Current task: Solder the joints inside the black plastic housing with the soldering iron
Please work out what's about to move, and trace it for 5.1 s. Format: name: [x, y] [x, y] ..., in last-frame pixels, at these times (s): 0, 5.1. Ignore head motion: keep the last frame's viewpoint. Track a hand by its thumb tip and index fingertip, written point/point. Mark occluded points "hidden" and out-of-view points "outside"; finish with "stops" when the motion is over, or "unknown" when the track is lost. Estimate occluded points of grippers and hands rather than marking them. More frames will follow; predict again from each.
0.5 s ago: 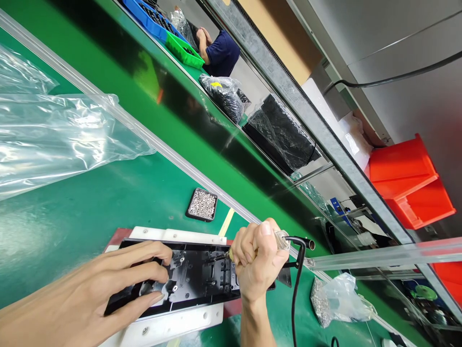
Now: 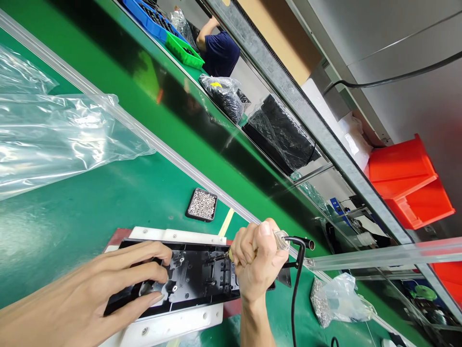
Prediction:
right hand: [255, 216]/[261, 251] [263, 212]/[258, 251]

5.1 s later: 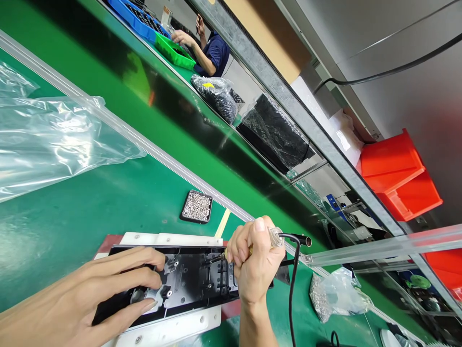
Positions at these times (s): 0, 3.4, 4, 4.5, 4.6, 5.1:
corded soldering iron: [249, 247] [271, 258] [265, 286] [258, 284] stops
right hand: [256, 210]/[253, 251] [283, 220]/[277, 265] [288, 248]/[275, 292] [275, 245]/[266, 291] [273, 247]/[265, 292] [271, 245]/[264, 290]

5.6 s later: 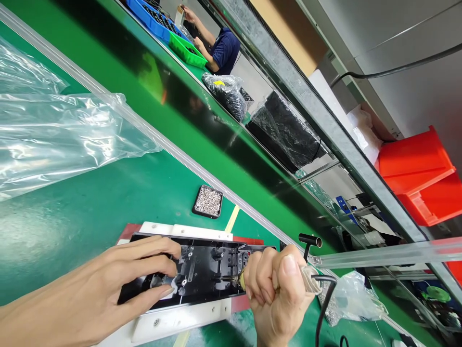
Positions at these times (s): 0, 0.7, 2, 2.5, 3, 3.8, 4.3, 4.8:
left hand: [166, 274]/[170, 280] [167, 269]/[175, 280] [161, 276]/[167, 279] [168, 271]/[172, 280] [171, 273]/[174, 283] [167, 264]/[178, 280] [164, 264]/[178, 280] [162, 268]/[173, 283]

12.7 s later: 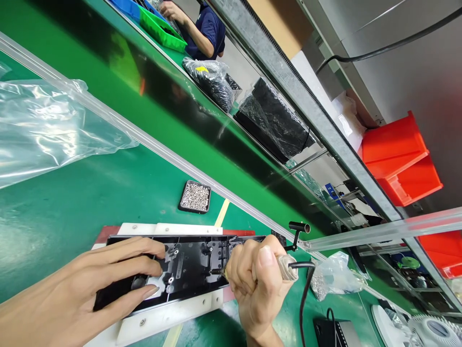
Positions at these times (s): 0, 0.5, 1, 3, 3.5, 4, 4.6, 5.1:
right hand: [260, 236]/[260, 278] [260, 236]/[260, 277] [260, 237]/[260, 278] [269, 233]/[264, 272] [268, 234]/[264, 273] [266, 232]/[263, 270] stops

